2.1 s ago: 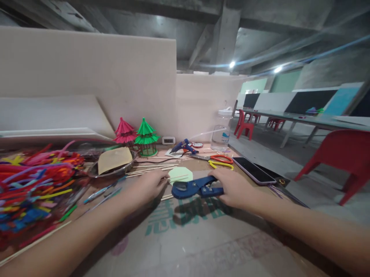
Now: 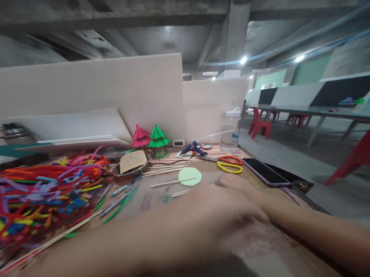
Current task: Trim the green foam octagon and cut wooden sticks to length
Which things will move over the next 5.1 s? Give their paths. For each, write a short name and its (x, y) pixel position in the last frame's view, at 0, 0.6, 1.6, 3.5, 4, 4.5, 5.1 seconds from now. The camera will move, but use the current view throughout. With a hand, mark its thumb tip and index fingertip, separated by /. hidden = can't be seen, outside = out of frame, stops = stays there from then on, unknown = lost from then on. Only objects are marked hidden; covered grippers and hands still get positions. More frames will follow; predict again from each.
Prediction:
blue pipe cutter: hidden (213, 205) (212, 178) (198, 203) stops
wooden stick: (55, 239) (55, 239) (55, 239) (55, 239) (96, 207) (137, 175) (179, 165)
red pipe cleaner: hidden hidden hidden outside outside (104, 190) (165, 171)
left hand: (252, 219)/(269, 221) (167, 172)/(168, 175) (178, 164)/(183, 160) (77, 211)/(80, 219) (83, 217)/(80, 224) (150, 167)/(154, 168) (174, 172)/(177, 174)
right hand: (225, 195)/(218, 191) (224, 194)/(218, 184) (209, 188)/(208, 179) unknown

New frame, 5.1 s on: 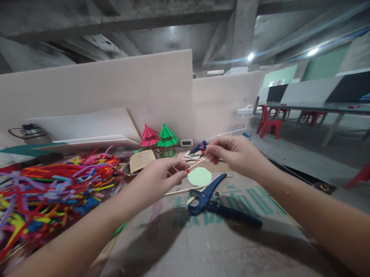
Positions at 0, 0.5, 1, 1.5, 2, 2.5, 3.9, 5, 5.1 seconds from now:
blue pipe cutter: (212, 203) (212, 203) (212, 203) (212, 203) (212, 203) (206, 197) (227, 161) (238, 147) (240, 145)
wooden stick: (184, 190) (184, 190) (184, 190) (184, 190) (184, 190) (184, 190) (197, 178) (202, 173) (198, 161)
wooden stick: (194, 165) (190, 162) (201, 164) (209, 169) (189, 164) (183, 157) (204, 186) (208, 180) (209, 173)
red pipe cleaner: (186, 171) (179, 174) hidden hidden hidden hidden hidden hidden hidden
left hand: (189, 171)/(191, 173) (179, 177)/(182, 178) unknown
right hand: (205, 150)/(205, 159) (211, 145)/(212, 150) (228, 130)/(231, 134) (228, 133)/(228, 140) (227, 223)/(207, 184) (219, 205)/(204, 184) (221, 171)/(221, 165) (231, 156)/(229, 152) (233, 155)/(230, 150)

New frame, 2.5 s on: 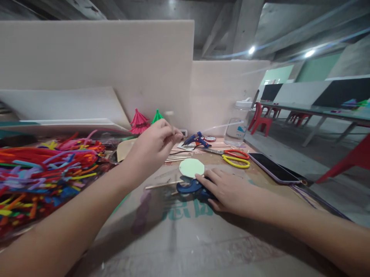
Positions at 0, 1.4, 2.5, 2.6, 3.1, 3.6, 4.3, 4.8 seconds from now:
blue pipe cutter: (198, 189) (223, 154) (236, 140) (238, 138) (235, 140) (225, 150) (224, 145) (232, 155)
wooden stick: (166, 184) (189, 170) (196, 166) (192, 153) (184, 162) (200, 127) (204, 140) (215, 157)
wooden stick: (176, 146) (197, 178) (201, 172) (204, 165) (198, 185) stops
left hand: (182, 134)/(181, 143) (178, 178)/(178, 182) (180, 179)/(179, 183) (180, 173)/(177, 178) (176, 175)/(172, 178) (188, 143)/(187, 154) (191, 150)/(190, 157) (198, 162)/(201, 170)
right hand: (210, 198)/(196, 176) (216, 163)/(215, 157) (227, 149)/(225, 144) (229, 147)/(226, 142) (228, 137)/(225, 142) (215, 157)/(212, 152) (215, 161)/(216, 142) (240, 153)/(235, 139)

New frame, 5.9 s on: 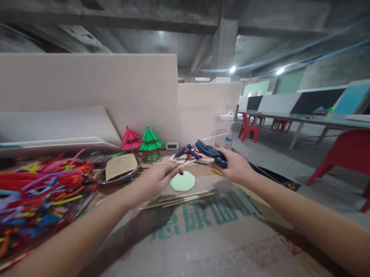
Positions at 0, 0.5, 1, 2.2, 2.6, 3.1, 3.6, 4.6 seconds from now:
blue pipe cutter: (211, 153) (207, 169) (206, 169) (211, 160) (212, 155) (213, 164) (214, 165) (210, 171)
wooden stick: (185, 164) (181, 182) (172, 195) stops
wooden stick: hidden hidden hidden (177, 146) (183, 151) (188, 167) (189, 169) (170, 162)
left hand: (180, 170)/(181, 176) (173, 190)/(179, 193) (180, 189)/(180, 189) (167, 153)/(168, 155) (169, 159)/(174, 159) (176, 170)/(183, 171) (179, 171)/(185, 177) (163, 166)/(162, 171)
right hand: (210, 163)/(211, 154) (205, 178)/(206, 165) (205, 178)/(205, 166) (206, 171)/(207, 155) (210, 165)/(210, 149) (219, 165)/(216, 151) (220, 165)/(218, 155) (213, 177)/(209, 166)

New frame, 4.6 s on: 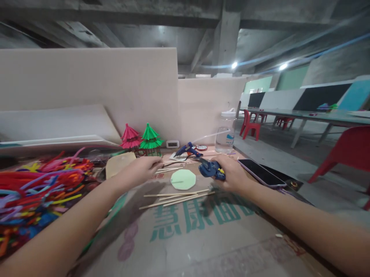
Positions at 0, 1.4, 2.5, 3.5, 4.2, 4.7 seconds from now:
blue pipe cutter: (212, 169) (208, 168) (209, 176) (214, 167) (222, 170) (224, 172)
wooden stick: hidden (155, 182) (155, 182) (191, 160) (198, 177) (201, 180)
left hand: (163, 164)/(162, 169) (298, 247)/(305, 252) (158, 170)/(160, 169) (183, 165)/(186, 166) (189, 179)/(190, 187) (192, 182)/(191, 191)
right hand: (214, 175)/(210, 164) (218, 175)/(215, 168) (217, 179)/(213, 172) (208, 172)/(208, 165) (232, 162)/(226, 155) (231, 165)/(227, 160)

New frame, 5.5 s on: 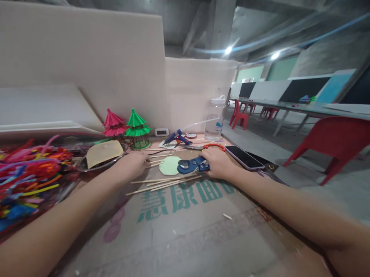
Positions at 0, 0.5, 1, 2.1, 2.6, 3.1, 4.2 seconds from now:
small wooden stick offcut: (227, 216) (265, 258) outside hidden hidden hidden hidden
left hand: (150, 162)/(147, 167) (237, 213)/(238, 217) outside outside outside outside outside

